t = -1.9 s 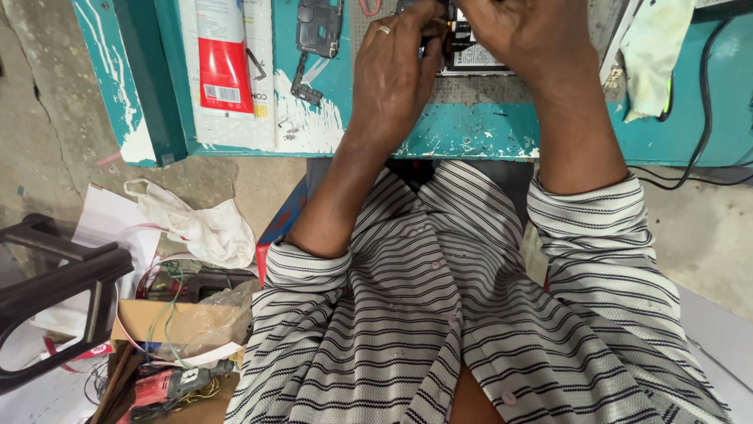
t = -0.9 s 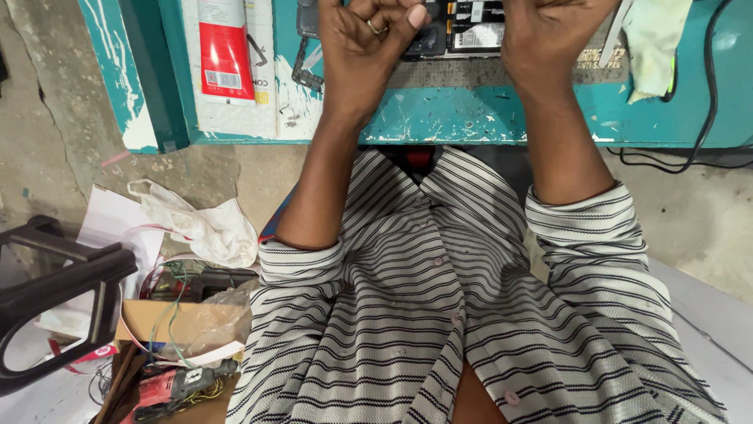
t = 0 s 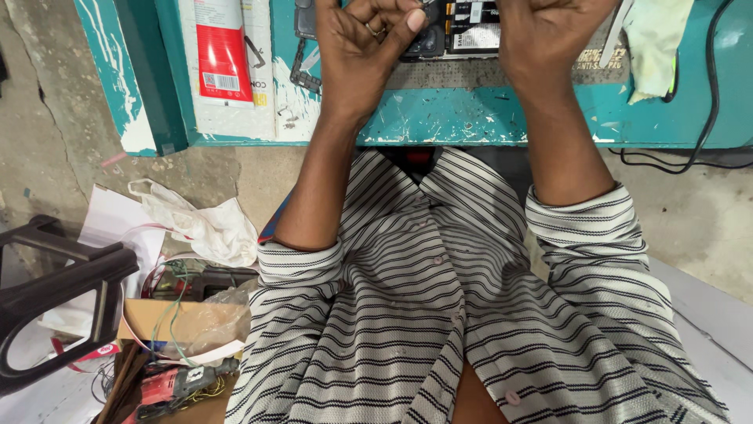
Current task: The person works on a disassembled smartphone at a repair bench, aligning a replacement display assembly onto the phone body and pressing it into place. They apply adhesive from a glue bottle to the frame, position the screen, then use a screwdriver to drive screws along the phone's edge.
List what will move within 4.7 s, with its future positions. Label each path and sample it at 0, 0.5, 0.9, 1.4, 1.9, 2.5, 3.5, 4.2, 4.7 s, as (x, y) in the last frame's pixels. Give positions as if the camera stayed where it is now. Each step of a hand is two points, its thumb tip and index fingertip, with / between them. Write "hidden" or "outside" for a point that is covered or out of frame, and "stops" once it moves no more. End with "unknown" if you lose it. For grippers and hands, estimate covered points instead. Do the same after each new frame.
black and orange screwdriver: hidden (499, 18) (495, 34) (480, 34) (475, 40) (462, 37) (477, 37) (451, 33) (464, 31)
left hand: (415, 19)/outside (433, 60)/(393, 12) (438, 68)/(422, 28) (430, 63)/(415, 16) (433, 66)/(408, 16) (419, 47)/(416, 20) (441, 47)/(439, 13) (431, 47)/(435, 11) (435, 42)/(437, 9)
right hand: outside (497, 40)/outside (475, 54)/(532, 22) (462, 53)/(507, 22) (459, 51)/(505, 29) (460, 58)/(494, 23) (457, 66)/(495, 26) (442, 65)/(474, 25) (441, 64)/(487, 23)

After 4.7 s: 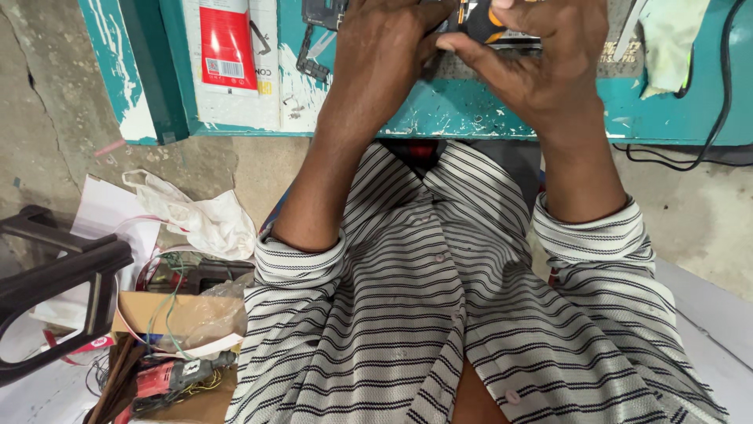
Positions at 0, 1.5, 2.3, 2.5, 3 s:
black and orange screwdriver: (482, 20) (486, 21) (474, 20) (470, 11) (480, 1)
right hand: (456, 54)/(508, 11) (463, 43)/(513, 11) (442, 41)/(486, 6) (443, 39)/(479, 2) (454, 30)/outside

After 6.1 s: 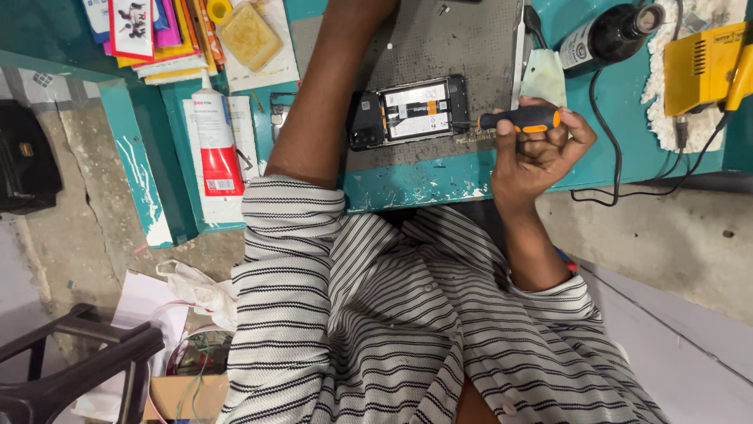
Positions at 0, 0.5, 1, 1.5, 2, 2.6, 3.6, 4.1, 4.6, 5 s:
black and orange screwdriver: (515, 119) (516, 120) (521, 120) (547, 140) (519, 187) (501, 211) (498, 196) (522, 122) (486, 97) (485, 96)
right hand: (504, 125)/(562, 113) (506, 124)/(564, 113) (513, 123)/(571, 116) (550, 142)/(610, 138) (518, 191)/(579, 182) (495, 223)/(560, 206) (491, 204)/(548, 183) (503, 133)/(575, 112) (477, 106)/(502, 87) (477, 104)/(503, 84)

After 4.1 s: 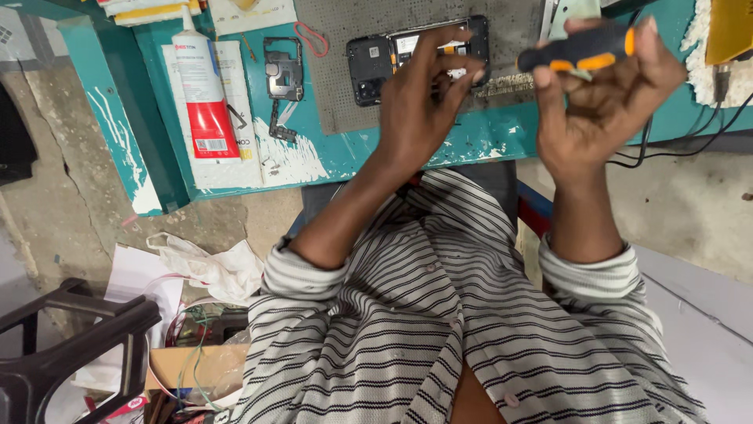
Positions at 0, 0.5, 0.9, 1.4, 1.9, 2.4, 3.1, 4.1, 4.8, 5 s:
black and orange screwdriver: (571, 52) (528, 24) (525, 23) (523, 16) outside outside outside (530, 3) (521, 4) (522, 7)
left hand: (471, 74)/(457, 34) (473, 59)/(470, 1) (473, 57)/outside (479, 66)/(471, 4) (480, 67)/(472, 12) stops
right hand: (542, 69)/(642, 32) (511, 40)/(554, 4) (511, 38)/(554, 2) (515, 35)/(552, 1) (504, 19)/outside (496, 20)/outside (493, 15)/outside (500, 27)/outside (493, 27)/outside (493, 22)/outside

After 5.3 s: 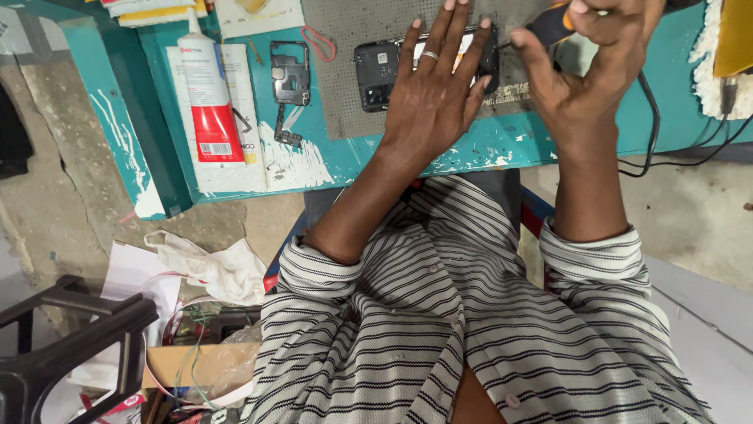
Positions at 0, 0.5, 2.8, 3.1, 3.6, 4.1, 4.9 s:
black and orange screwdriver: (549, 25) (531, 15) (582, 71) (564, 122) (547, 140) (548, 135) (546, 55)
left hand: (486, 78)/(483, 21) (487, 78)/(483, 23) outside (436, 142)/(401, 121) (450, 159)/(420, 134) (460, 174)/(430, 153) (487, 86)/(489, 39)
right hand: (518, 43)/(571, 18) (518, 43)/(551, 9) (567, 73)/(648, 71) (554, 129)/(642, 115) (537, 151)/(619, 121) (528, 143)/(607, 104) (522, 65)/(585, 48)

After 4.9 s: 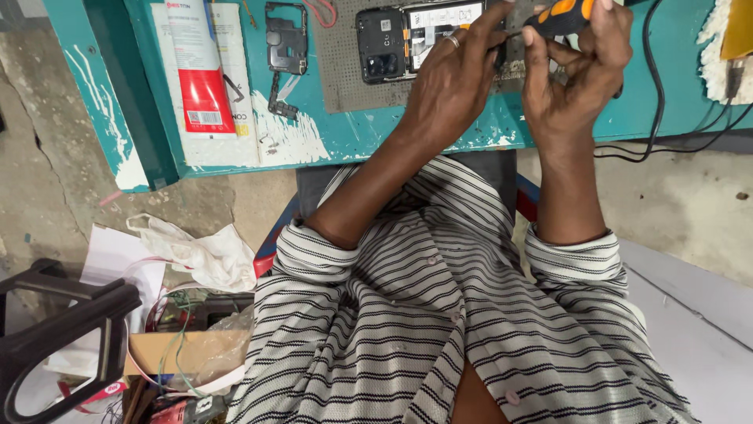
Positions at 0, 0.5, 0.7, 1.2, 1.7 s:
black and orange screwdriver: (558, 16) (551, 13) (549, 8) (549, 4) outside
left hand: (491, 57)/(497, 3) (493, 55)/outside (486, 72)/(484, 15) (485, 70)/(477, 15) (491, 78)/(475, 15)
right hand: (531, 32)/(603, 5) (525, 31)/(591, 4) (538, 31)/(583, 0) (518, 8)/outside (519, 18)/outside

